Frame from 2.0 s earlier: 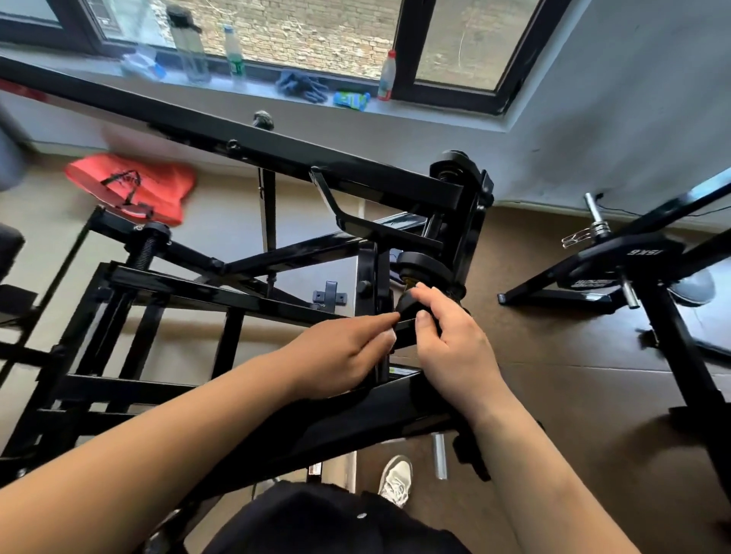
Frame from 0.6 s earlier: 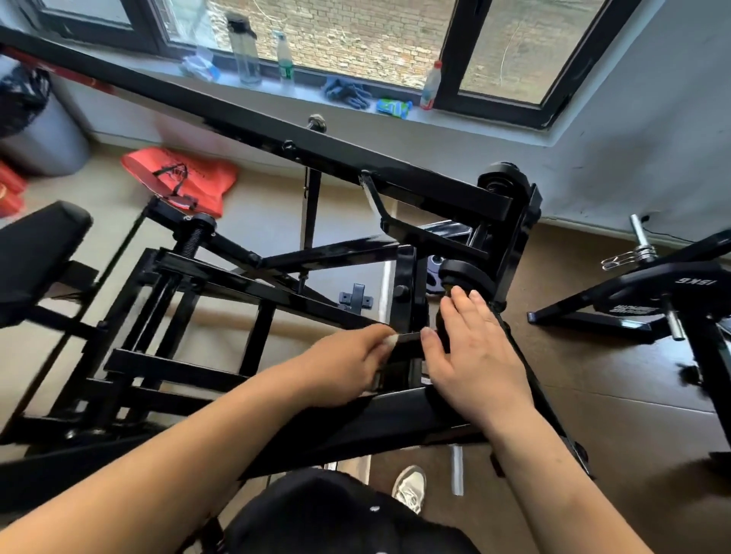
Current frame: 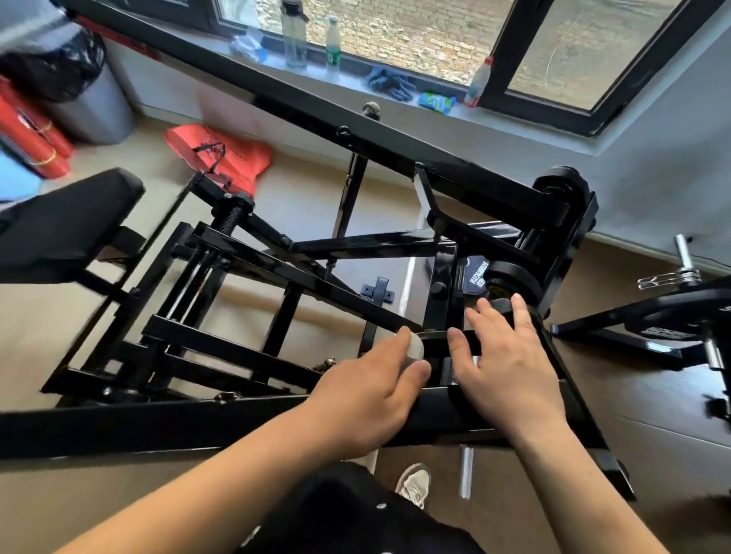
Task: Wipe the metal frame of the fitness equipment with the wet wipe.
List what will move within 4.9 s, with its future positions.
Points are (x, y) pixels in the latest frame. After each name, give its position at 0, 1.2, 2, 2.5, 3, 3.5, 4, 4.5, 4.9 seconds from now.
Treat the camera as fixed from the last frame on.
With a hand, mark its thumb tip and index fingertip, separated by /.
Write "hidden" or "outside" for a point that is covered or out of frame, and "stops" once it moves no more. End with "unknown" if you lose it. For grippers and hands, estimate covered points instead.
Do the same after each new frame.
white wet wipe: (413, 346) (439, 348) (479, 337) (492, 326) (496, 343) (530, 338) (490, 337) (471, 341) (456, 344)
left hand: (423, 367)/(410, 326) (427, 364)/(435, 318) (450, 354)/(465, 325) (443, 354)/(469, 319) (483, 349)/(502, 342) (531, 339)/(527, 336) (496, 340)/(490, 336) (459, 342)/(498, 318) (439, 347)/(472, 313)
right hand: (453, 332)/(468, 312) (471, 325)/(462, 320) (505, 341)/(509, 339) (472, 361)/(480, 332) (523, 363)/(500, 328) (574, 345)/(560, 315) (508, 348)/(509, 312) stops

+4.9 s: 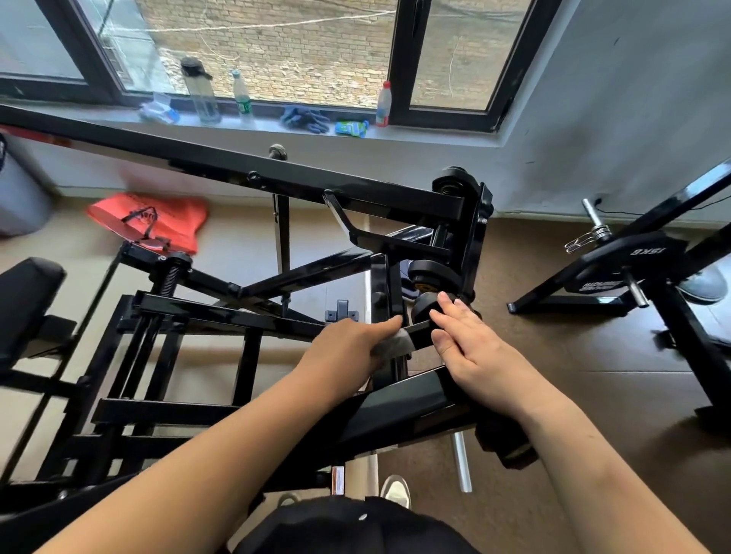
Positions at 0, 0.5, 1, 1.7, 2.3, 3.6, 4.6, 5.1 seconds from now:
white wet wipe: (394, 345) (361, 357) (359, 368) (325, 409) (134, 483) (75, 535) (349, 434) (341, 444)
left hand: (381, 352)/(401, 313) (344, 363)/(366, 333) (370, 390)/(345, 335) (328, 436)/(323, 398) (185, 493)/(194, 464) outside/(138, 488) (313, 469)/(366, 428) (315, 446)/(356, 410)
right hand: (433, 335)/(429, 307) (432, 337)/(432, 305) (372, 352)/(376, 335) (360, 348)/(352, 342) (208, 445)/(196, 430) (75, 552)/outside (359, 457)/(401, 418) (339, 495)/(379, 446)

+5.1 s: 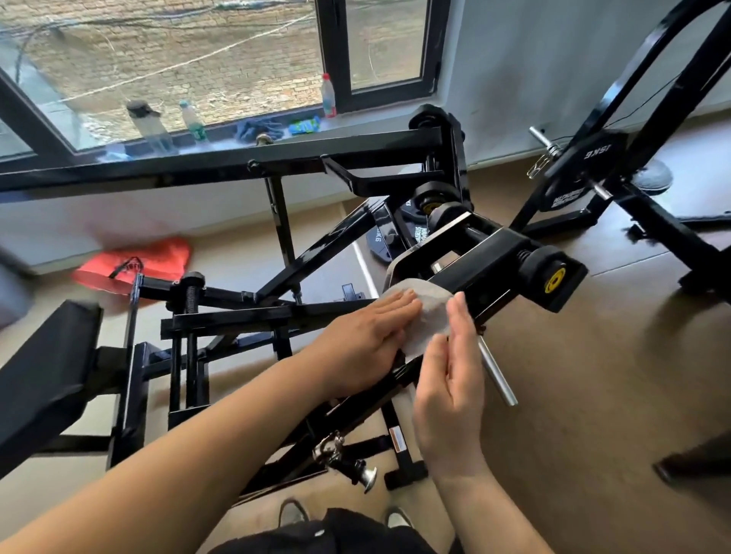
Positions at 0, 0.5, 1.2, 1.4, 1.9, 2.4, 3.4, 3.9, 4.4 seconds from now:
white wet wipe: (420, 311) (485, 260) (426, 314) (474, 290) (387, 353) (277, 401) (101, 552) outside outside
left hand: (398, 327)/(420, 291) (371, 312)/(402, 279) (359, 335)/(357, 300) (336, 354)/(335, 319) (262, 449)/(257, 400) outside/(70, 505) outside outside outside
right hand: (436, 334)/(452, 294) (452, 273)/(482, 255) (367, 330)/(428, 297) (420, 272)/(479, 258) (320, 376)/(369, 330) (179, 442)/(240, 382) outside/(99, 504) outside outside

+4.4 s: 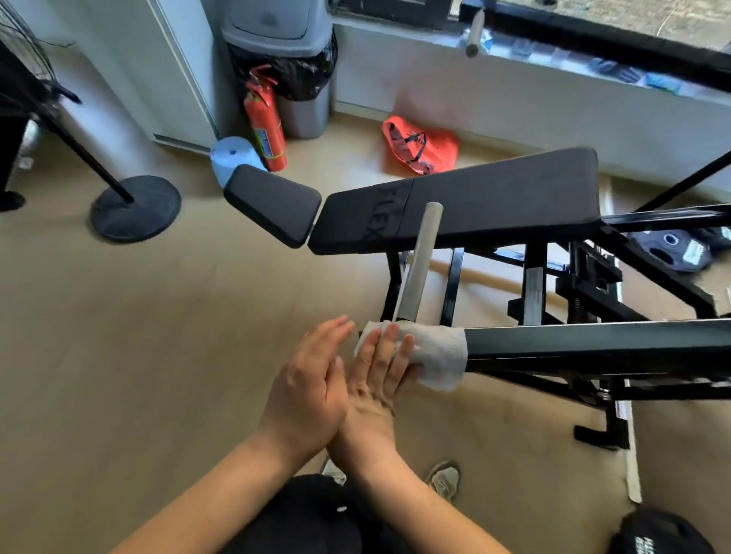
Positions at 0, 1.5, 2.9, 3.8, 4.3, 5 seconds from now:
white wet wipe: (420, 352) (553, 345) (715, 337) (559, 334) (415, 363) outside
left hand: (331, 361)/(350, 325) (565, 371)/(539, 324) (700, 369)/(729, 309) (570, 361)/(567, 310) (406, 353)/(404, 309) outside
right hand: (338, 381)/(379, 337) (646, 362)/(625, 331) outside (614, 369)/(597, 378) (474, 388)/(459, 398) outside

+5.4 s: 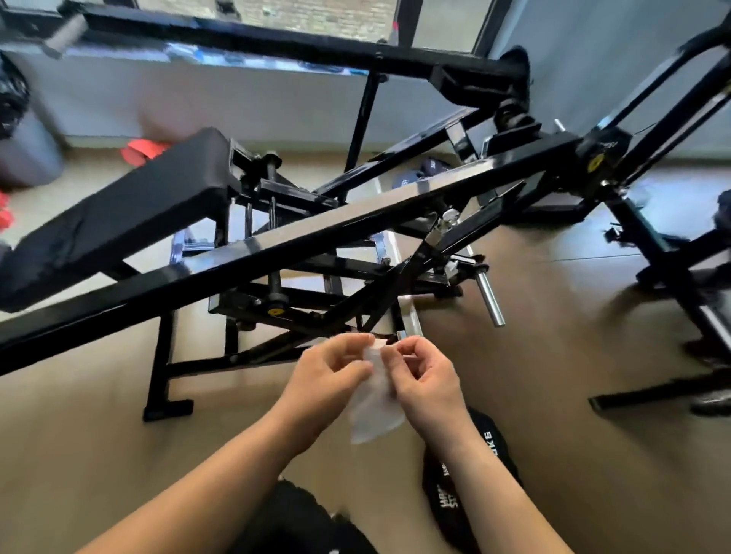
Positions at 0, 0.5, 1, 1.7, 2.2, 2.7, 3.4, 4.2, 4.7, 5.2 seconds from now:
white wet wipe: (375, 394) (397, 325) (414, 235) (446, 247) (447, 243) (417, 257) (419, 250) (435, 238) (466, 228) (481, 227)
left hand: (367, 369)/(373, 337) (391, 310)/(391, 313) (431, 234)/(418, 229) (432, 229)/(430, 225) (430, 234)/(437, 222) (415, 238)/(391, 258) (415, 232)/(399, 248) (422, 217)/(425, 225) (473, 226)/(468, 220) (483, 212)/(485, 212)
right hand: (382, 349)/(384, 361) (437, 262)/(429, 270) (455, 220)/(456, 197) (455, 211)/(449, 189) (454, 212)/(450, 188) (455, 213)/(448, 188) (458, 211)/(448, 190) (475, 234)/(459, 229) (482, 215)/(452, 225) (485, 214)/(467, 212)

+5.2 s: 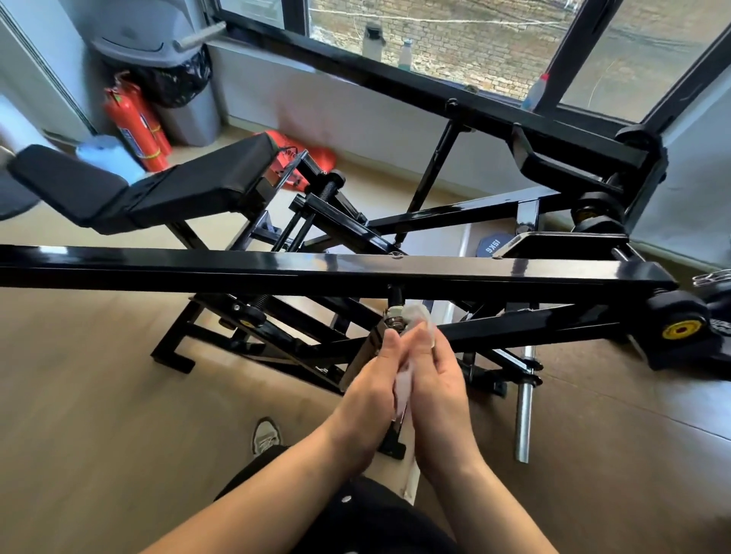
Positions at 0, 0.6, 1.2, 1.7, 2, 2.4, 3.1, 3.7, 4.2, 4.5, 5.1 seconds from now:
white wet wipe: (407, 348) (381, 299) (396, 360) (393, 371) (334, 361) (296, 419) (342, 342) (365, 343) (375, 346) (378, 351) (371, 355)
left hand: (400, 333)/(430, 329) (354, 332)/(375, 326) (337, 343)/(354, 337) (310, 386)/(327, 380) (333, 364)/(352, 382) (290, 403)/(313, 418) (343, 342)/(343, 333) (359, 325)/(373, 349) (373, 353)/(364, 324) (380, 366)/(368, 328) (377, 361)/(358, 343)
right hand: (421, 334)/(406, 319) (373, 329)/(382, 292) (410, 345)/(406, 325) (396, 367)/(395, 343) (325, 395)/(325, 364) (298, 450)/(321, 409) (395, 365)/(408, 345) (400, 364)/(399, 346) (408, 360)/(390, 361) (405, 362)/(390, 377) (405, 368)/(392, 375)

